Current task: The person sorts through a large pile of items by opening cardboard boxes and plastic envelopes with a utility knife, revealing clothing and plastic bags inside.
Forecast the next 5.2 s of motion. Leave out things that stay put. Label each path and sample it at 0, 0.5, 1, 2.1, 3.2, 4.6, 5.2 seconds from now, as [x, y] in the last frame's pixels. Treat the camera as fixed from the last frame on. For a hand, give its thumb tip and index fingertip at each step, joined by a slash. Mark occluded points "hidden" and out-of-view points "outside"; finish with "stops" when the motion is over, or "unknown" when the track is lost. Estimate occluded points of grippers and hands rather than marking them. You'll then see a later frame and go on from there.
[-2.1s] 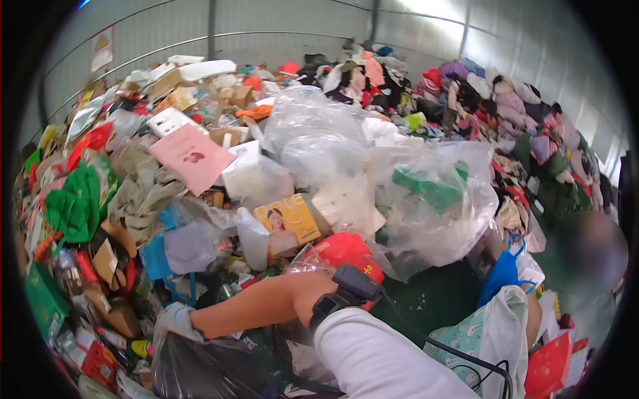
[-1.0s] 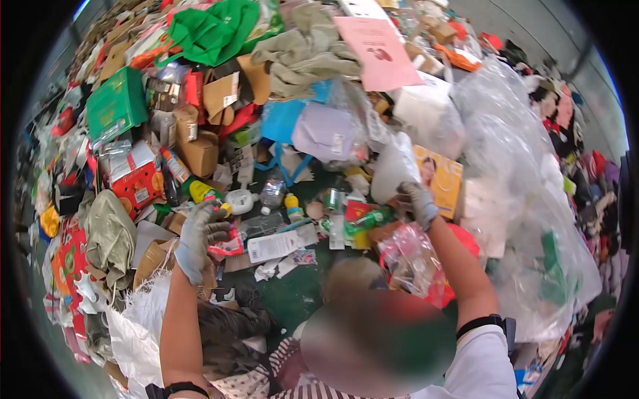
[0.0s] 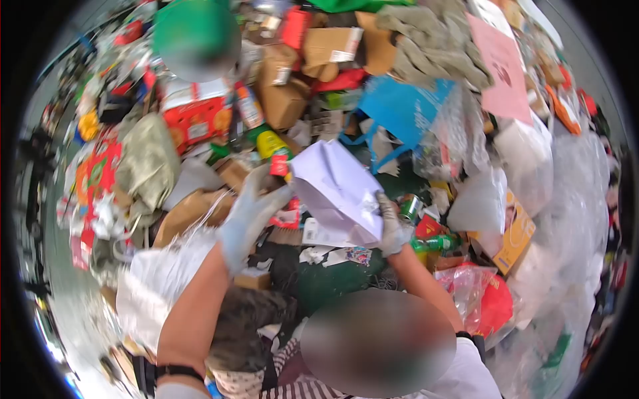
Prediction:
lavender mailer envelope: [336, 195] [351, 233] [349, 185] [309, 191] [349, 190] [393, 286] [241, 258]
left hand: [291, 190]/[275, 170] [316, 234]/[281, 166] [217, 392]/[231, 388] [174, 372]/[170, 367] [397, 213]/[400, 194] [349, 315]/[335, 231] [193, 277]/[190, 248]
right hand: [379, 194]/[362, 193] [428, 177]/[435, 148] [401, 195]/[396, 173] [359, 188]/[346, 184] [396, 183]/[403, 159] [407, 241]/[393, 188] [270, 293]/[262, 242]

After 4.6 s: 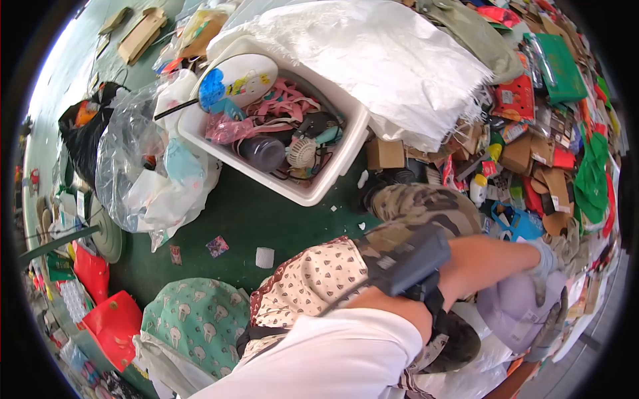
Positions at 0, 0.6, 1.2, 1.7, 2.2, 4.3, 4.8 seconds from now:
lavender mailer envelope: [519, 309] [548, 236] [533, 155] [532, 176] [538, 166] [529, 229] [488, 271]
crumpled white paper: hidden hidden [445, 342] [370, 320] [359, 349] hidden hidden
left hand: [536, 303]/[552, 273] [558, 215]/[550, 191] [547, 127]/[547, 118] [561, 164]/[548, 145] [566, 163]/[558, 137] [536, 191]/[508, 163] [494, 228]/[501, 236]
right hand: [558, 304]/[566, 289] [555, 267]/[564, 252] [523, 294]/[524, 282] [356, 348]/[353, 346] [348, 354]/[344, 352] [418, 308]/[422, 301] [475, 358]/[495, 355]

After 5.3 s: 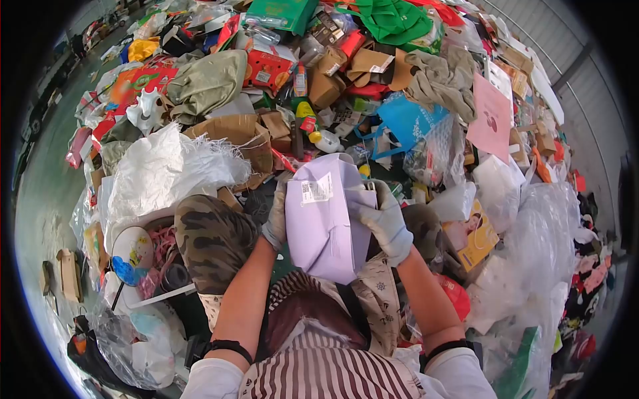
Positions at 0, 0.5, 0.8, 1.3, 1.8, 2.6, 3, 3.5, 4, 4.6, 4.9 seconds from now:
lavender mailer envelope: [326, 216] [328, 231] [328, 232] [310, 196] [313, 217] [317, 233] [318, 219] [303, 238] [321, 219] [133, 338] outside
utility knife: [367, 187] [351, 214] [355, 216] [327, 228] [337, 197] [362, 196] [366, 195] [343, 200] hidden hidden hidden
left hand: [284, 182]/[309, 185] [327, 234]/[319, 218] [326, 233]/[320, 221] [273, 208]/[280, 201] [274, 211]/[281, 205] [245, 191]/[248, 186] [335, 252]/[329, 222] [284, 237]/[283, 221] [281, 222]/[295, 212] [111, 350]/[118, 334] unknown
right hand: [357, 207]/[365, 185] [330, 219]/[340, 210] [337, 225]/[343, 209] [310, 236]/[321, 228] [335, 214]/[347, 178] [346, 205]/[346, 201] [349, 203]/[347, 196] [350, 209]/[349, 211] [363, 202]/[362, 184] [272, 195]/[271, 188] [262, 188]/[259, 187]

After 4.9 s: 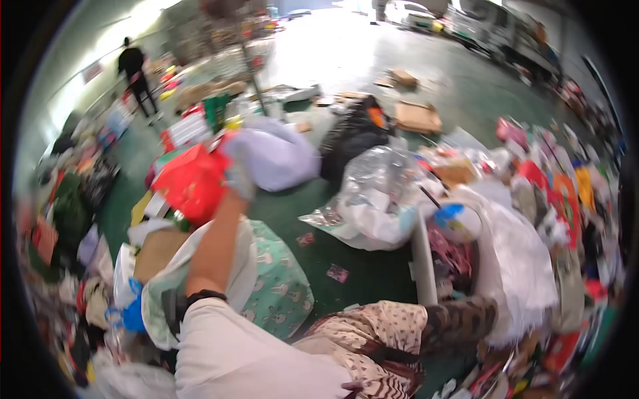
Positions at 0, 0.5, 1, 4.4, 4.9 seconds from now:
brown paper bag: [528, 342] [528, 342] [515, 338] hidden hidden
left hand: [244, 167]/[252, 166] [536, 304]/[538, 294] [527, 333]/[538, 330] unknown

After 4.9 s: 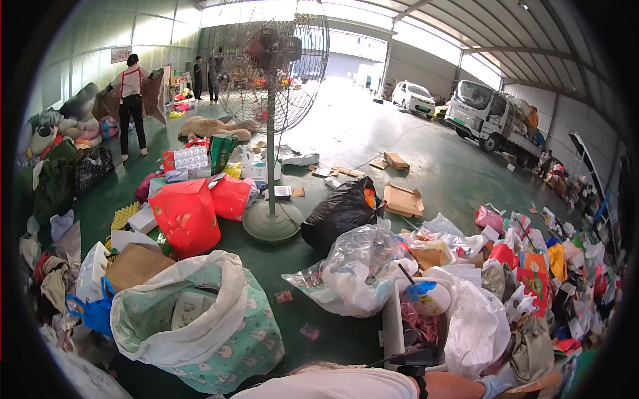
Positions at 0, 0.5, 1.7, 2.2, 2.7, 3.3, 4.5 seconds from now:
brown paper bag: hidden [523, 398] [535, 362] [464, 203] [493, 255] [493, 255] hidden
white paper sheet: [498, 384] [498, 384] [498, 384] [498, 384] [494, 382] [480, 396] [521, 386]

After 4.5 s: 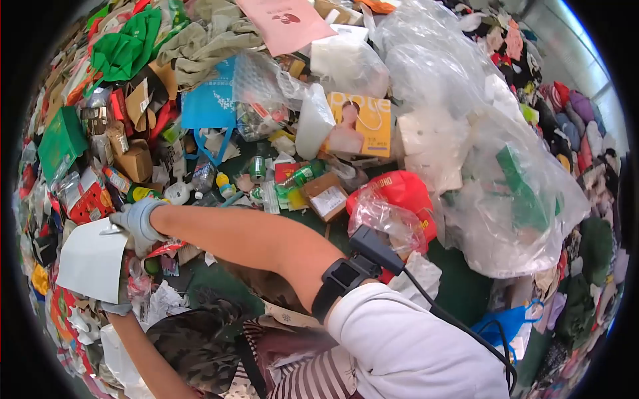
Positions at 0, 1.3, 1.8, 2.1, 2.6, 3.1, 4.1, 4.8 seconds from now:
utility knife: [115, 230] hidden hidden hidden hidden hidden hidden [137, 203]
white paper sheet: [93, 259] [265, 141] stops
flattened cardboard box: [135, 231] [135, 231] [137, 235] [129, 243] [113, 181] [150, 180] hidden hidden
small brown cardboard box: [150, 240] [150, 240] [150, 240] [150, 240] [150, 240] [150, 240] [150, 240] [144, 228]
left hand: [95, 260]/[101, 244] [146, 255]/[151, 256] [132, 231]/[135, 237] [131, 241]/[130, 245] [94, 224]/[90, 211] [111, 203]/[122, 192] unknown
right hand: [143, 256]/[122, 219] [280, 260]/[282, 261] [232, 225]/[234, 225] [316, 290]/[317, 289] [273, 163]/[268, 151] [178, 167]/[186, 145] [122, 205]/[123, 208] [128, 198]/[133, 198]

